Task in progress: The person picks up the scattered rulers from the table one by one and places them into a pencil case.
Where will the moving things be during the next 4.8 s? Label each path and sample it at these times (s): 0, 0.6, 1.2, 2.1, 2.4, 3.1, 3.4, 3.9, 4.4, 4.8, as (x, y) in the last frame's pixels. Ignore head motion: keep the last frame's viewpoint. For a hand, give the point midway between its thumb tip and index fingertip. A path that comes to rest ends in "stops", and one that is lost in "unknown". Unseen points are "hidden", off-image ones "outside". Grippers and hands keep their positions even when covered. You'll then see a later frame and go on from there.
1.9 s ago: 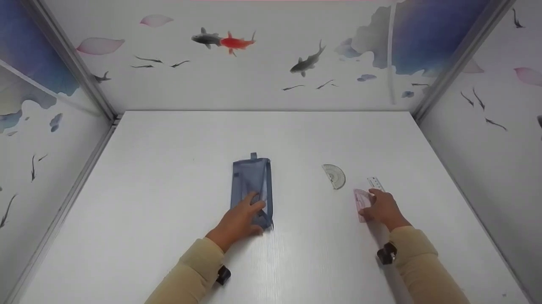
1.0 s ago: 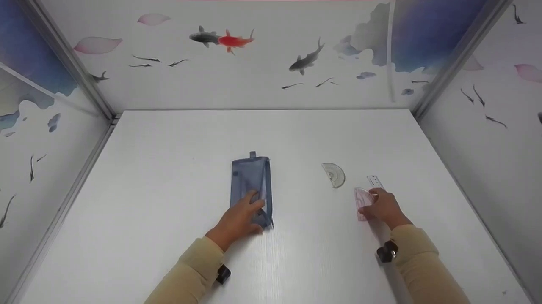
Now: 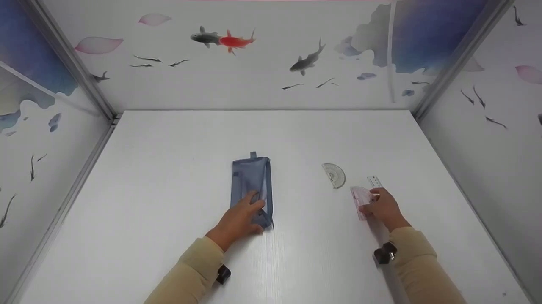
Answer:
pink transparent protractor: (360, 202) (360, 201) (360, 198) (348, 196) (341, 194) (331, 190) (326, 190) (317, 187) (306, 187) (300, 187)
right hand: (369, 201) (369, 199) (368, 195) (354, 189) (348, 186) (337, 183) (332, 182) (324, 180) (313, 180) (307, 180)

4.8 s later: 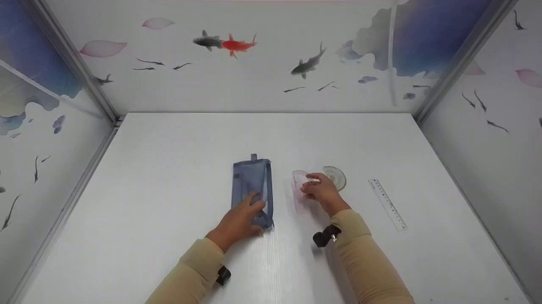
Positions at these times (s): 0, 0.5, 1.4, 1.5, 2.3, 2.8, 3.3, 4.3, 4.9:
pink transparent protractor: (301, 190) (292, 189) (278, 190) (277, 190) (270, 192) hidden hidden hidden hidden
right hand: (308, 183) (299, 183) (285, 185) (284, 185) (277, 186) (272, 186) (270, 185) (269, 189) (270, 190)

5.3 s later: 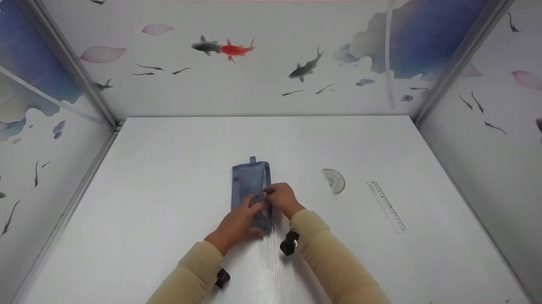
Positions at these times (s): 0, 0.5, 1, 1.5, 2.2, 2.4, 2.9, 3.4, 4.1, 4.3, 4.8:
right hand: (269, 195) (270, 192) (277, 189) (284, 187) (294, 187) (297, 187) (302, 187) (309, 188) (320, 185) (325, 183) (332, 180)

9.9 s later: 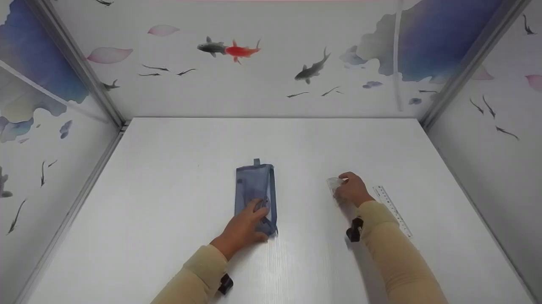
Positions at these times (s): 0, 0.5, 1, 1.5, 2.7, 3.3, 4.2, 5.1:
gray transparent protractor: (336, 188) (335, 191) (334, 192) (334, 189) (325, 191) (316, 192) (304, 192) (292, 191)
right hand: (342, 185) (341, 185) (340, 183) (339, 181) (329, 181) (322, 182) (309, 182) (296, 182)

